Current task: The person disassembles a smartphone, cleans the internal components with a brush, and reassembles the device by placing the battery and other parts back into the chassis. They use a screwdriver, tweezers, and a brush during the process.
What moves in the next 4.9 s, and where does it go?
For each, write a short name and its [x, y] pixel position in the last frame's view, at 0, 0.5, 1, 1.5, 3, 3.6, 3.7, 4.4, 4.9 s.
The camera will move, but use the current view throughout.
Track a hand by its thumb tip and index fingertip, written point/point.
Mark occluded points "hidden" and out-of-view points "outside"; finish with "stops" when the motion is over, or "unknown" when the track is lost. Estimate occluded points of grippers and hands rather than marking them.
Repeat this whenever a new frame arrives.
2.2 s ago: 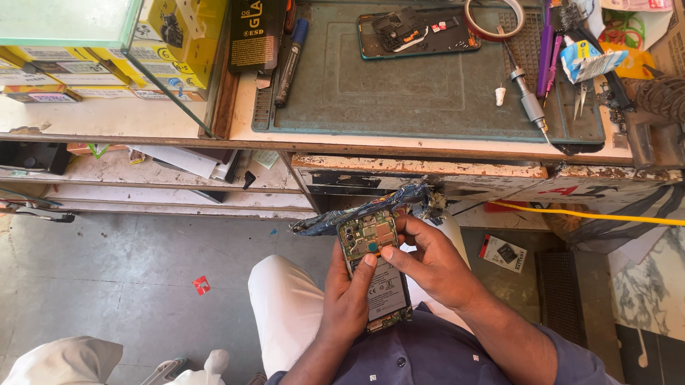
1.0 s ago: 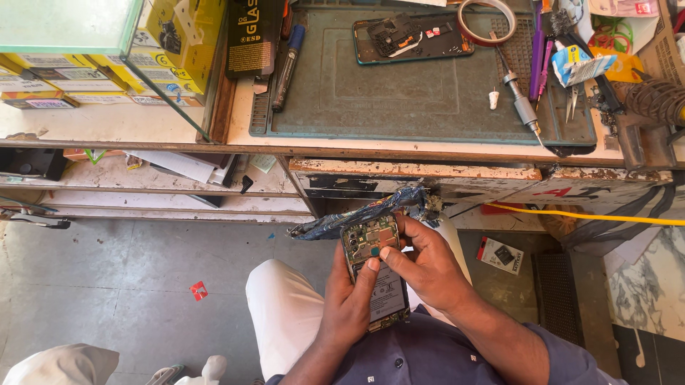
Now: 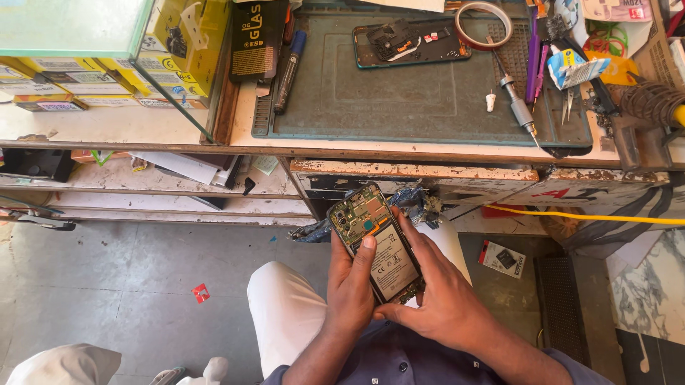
opened smartphone with exposed battery: [377, 246] [364, 249] [380, 234] [406, 168] [421, 85] [482, 35] [488, 33] [386, 100] [386, 100]
flat white and blue screen protector box: outside outside outside outside outside outside [369, 41] [374, 120] [381, 133]
left hand: [367, 239]/[362, 210] [350, 233]/[346, 206] [375, 239]/[360, 202] [354, 211]/[343, 171] outside outside [306, 4]/[317, 8] [327, 119]/[319, 80] [339, 128]/[320, 88]
right hand: [375, 315]/[404, 211] [383, 324]/[402, 222] [392, 294]/[413, 206] [433, 222]/[430, 136] [450, 132]/[445, 59] [492, 104]/[504, 11] [497, 105]/[506, 7] [419, 141]/[398, 70] [422, 141]/[401, 65]

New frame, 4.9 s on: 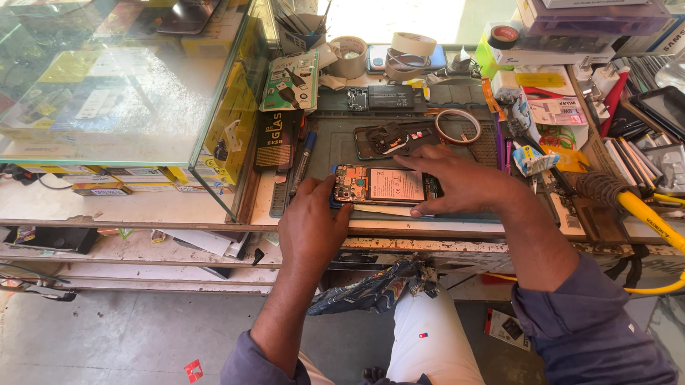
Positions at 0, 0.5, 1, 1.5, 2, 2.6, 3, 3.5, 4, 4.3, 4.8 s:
left hand: [347, 209]/[331, 177] [359, 224]/[337, 193] [390, 285]/[381, 259] [396, 289]/[388, 260] [393, 288]/[386, 260] [385, 274]/[376, 223] [381, 262]/[381, 219] [377, 256]/[378, 216] [382, 256]/[378, 216] stops
right hand: [417, 218]/[396, 158] [414, 219]/[399, 168] [390, 194]/[374, 185] [389, 193]/[375, 185] [382, 185]/[366, 170] [388, 190]/[365, 158] [389, 192]/[369, 162] stops

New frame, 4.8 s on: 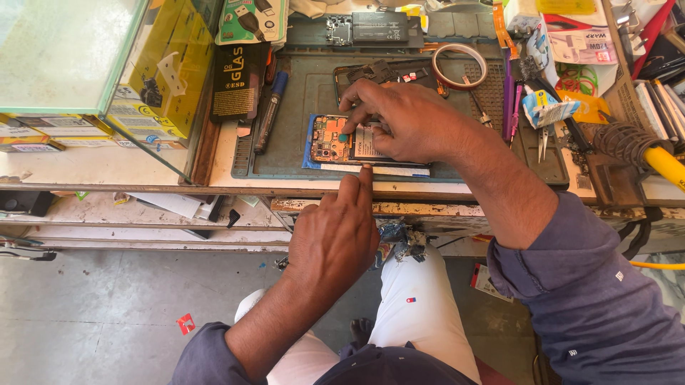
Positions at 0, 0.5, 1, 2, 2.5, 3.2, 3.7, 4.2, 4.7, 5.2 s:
left hand: [365, 217]/[359, 167] [372, 214]/[361, 165] [361, 170]/[352, 177] [366, 176]/[358, 182] [372, 174]/[367, 178] [367, 177]/[359, 184] [366, 172]/[357, 179] [368, 169]/[357, 176] [337, 150]/[333, 144] [333, 141]/[318, 122]
right hand: [378, 135]/[350, 100] [376, 133]/[350, 101] [376, 137]/[352, 104] [380, 138]/[357, 110] [380, 141]/[359, 111] [382, 141]/[358, 112] [379, 139]/[356, 109] [378, 138]/[354, 112] [384, 141]/[357, 113] [405, 129]/[384, 89]

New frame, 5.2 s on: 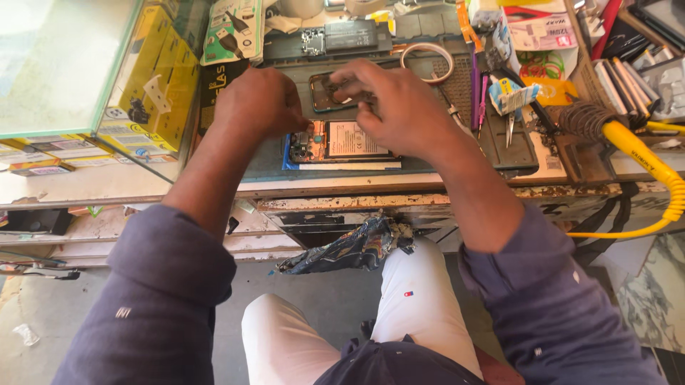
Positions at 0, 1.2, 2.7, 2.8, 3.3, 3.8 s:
metal tweezers: [510, 128] [510, 128] hidden [507, 117] [432, 186] [357, 193]
left hand: [306, 132]/[291, 116] [299, 124]/[294, 100] [293, 103]/[295, 91] [294, 113]/[293, 94] [298, 98]/[301, 86] [296, 108]/[299, 83]
right hand: [364, 111]/[339, 76] [500, 149]/[506, 137] [501, 121]/[514, 101] [517, 124]/[510, 104] [414, 176]/[431, 166] [331, 177]/[332, 171]

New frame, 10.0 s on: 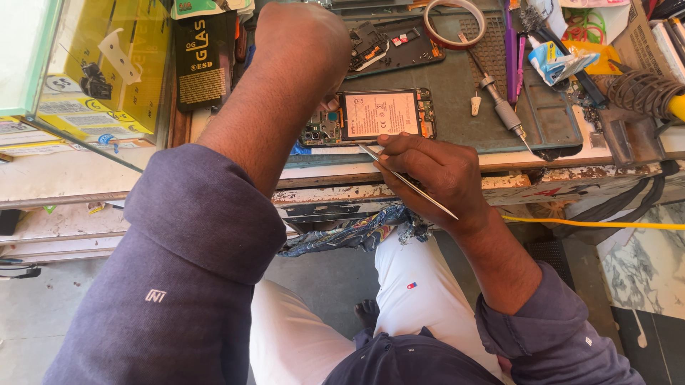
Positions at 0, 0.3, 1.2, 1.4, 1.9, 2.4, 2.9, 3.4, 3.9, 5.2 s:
metal tweezers: [409, 182] [409, 183] [408, 184] [407, 184] [407, 184] [407, 183] [407, 183] [407, 182] [412, 187] [438, 113]
left hand: [319, 101]/[316, 59] [320, 86]/[320, 55] [318, 87]/[320, 57] [319, 83]/[321, 53] [318, 85]/[319, 58] [318, 87]/[320, 55] [319, 90]/[318, 57] [320, 81]/[320, 55] [318, 92]/[315, 64] [338, 160]/[267, 99]
right hand: [378, 163]/[388, 166] [379, 165]/[388, 165] [379, 165]/[388, 166] [379, 165]/[388, 166] [378, 165]/[387, 166] [378, 165]/[388, 166] [377, 165]/[387, 167] [377, 165]/[387, 166] [380, 171]/[390, 166] [399, 151]/[384, 122]

